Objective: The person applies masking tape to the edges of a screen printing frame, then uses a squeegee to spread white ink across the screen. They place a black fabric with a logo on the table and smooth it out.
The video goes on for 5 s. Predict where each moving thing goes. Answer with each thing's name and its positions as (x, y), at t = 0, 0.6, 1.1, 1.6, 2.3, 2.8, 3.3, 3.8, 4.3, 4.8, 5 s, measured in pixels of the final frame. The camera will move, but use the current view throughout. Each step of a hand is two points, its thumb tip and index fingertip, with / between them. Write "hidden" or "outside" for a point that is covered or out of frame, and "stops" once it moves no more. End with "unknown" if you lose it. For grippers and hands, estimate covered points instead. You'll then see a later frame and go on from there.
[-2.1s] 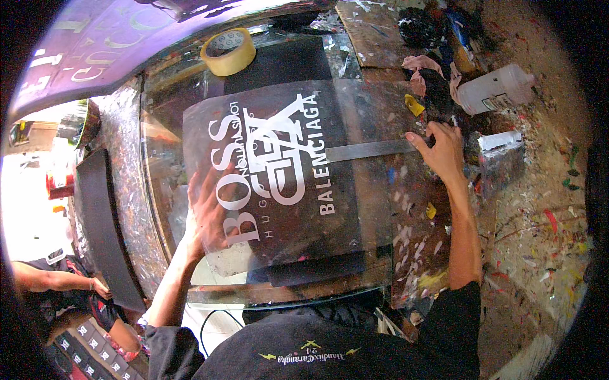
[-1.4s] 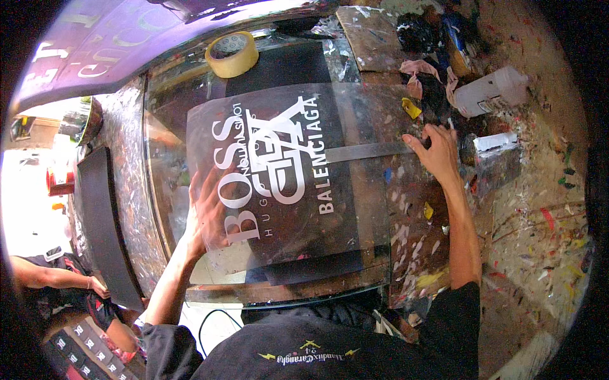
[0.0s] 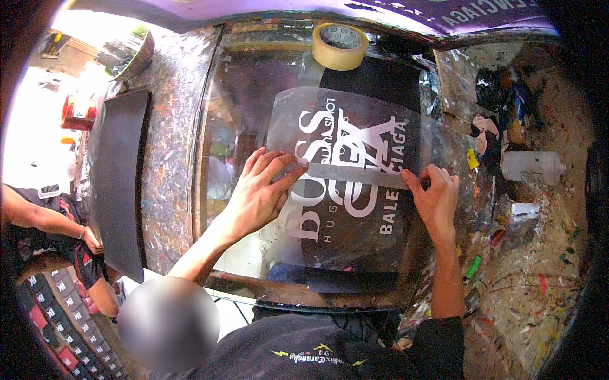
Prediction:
clear plastic film with white logos: (357, 179) (363, 184) (366, 183) (363, 177) (392, 193) (453, 201) (474, 209) (467, 197) (452, 186) (448, 196) (447, 185)
steel ruler: (362, 176) hidden hidden hidden hidden hidden (437, 291) hidden hidden hidden hidden
left hand: (282, 188)/(304, 165) (298, 237)/(298, 196) (300, 232)/(302, 195) (298, 231)/(298, 191) (345, 225)/(362, 197) (429, 241)/(440, 211) (433, 263)/(443, 228) (427, 256)/(427, 217) (428, 243)/(430, 210) (428, 228)/(424, 200) (434, 233)/(427, 203)
right hand: (404, 174)/(424, 182) (457, 252)/(452, 267) (450, 283)/(440, 279) (447, 275)/(435, 283) (447, 284)/(434, 290) (403, 323)/(400, 324) (420, 322)/(417, 320) (484, 250)/(487, 241) (472, 228)/(473, 223) (471, 251)/(468, 238) (463, 242)/(459, 212)

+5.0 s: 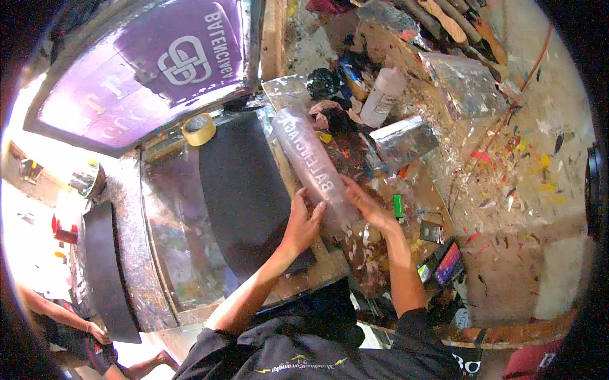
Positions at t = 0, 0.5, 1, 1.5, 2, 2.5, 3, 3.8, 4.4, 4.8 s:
clear plastic film with white logos: (314, 166) (322, 171) (323, 171) (330, 161) stops
left hand: (323, 202)/(308, 188) (327, 207)/(309, 188) (328, 207)/(312, 189) (344, 204)/(334, 189) (231, 249)/(211, 219) (240, 268)/(226, 238) unknown
right hand: (351, 192)/(344, 177) (334, 178)/(334, 164) (337, 180)/(345, 169) (396, 139)/(395, 132) (394, 143)/(392, 132) (270, 117)/(267, 115) (271, 117)/(268, 114) (292, 156)/(288, 153) (295, 182)/(291, 176) (330, 254)/(324, 248)

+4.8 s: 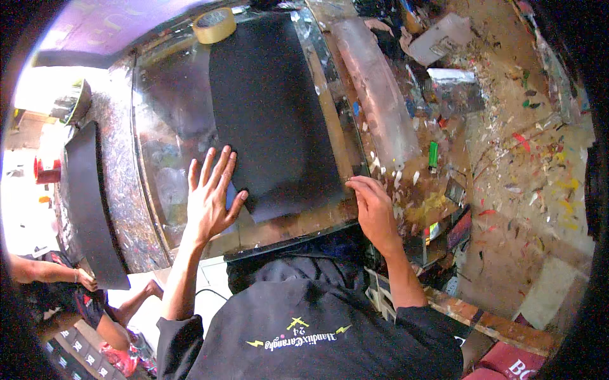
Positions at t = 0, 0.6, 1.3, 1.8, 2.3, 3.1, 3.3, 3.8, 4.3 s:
right hand: (357, 188)/(351, 180) (352, 214)/(345, 197) (449, 113)/(448, 99) (446, 81)/(445, 71) (337, 174)/(326, 163) (277, 237)/(266, 224) (282, 236)/(271, 223) (280, 234)/(267, 220) (340, 198)/(332, 184)

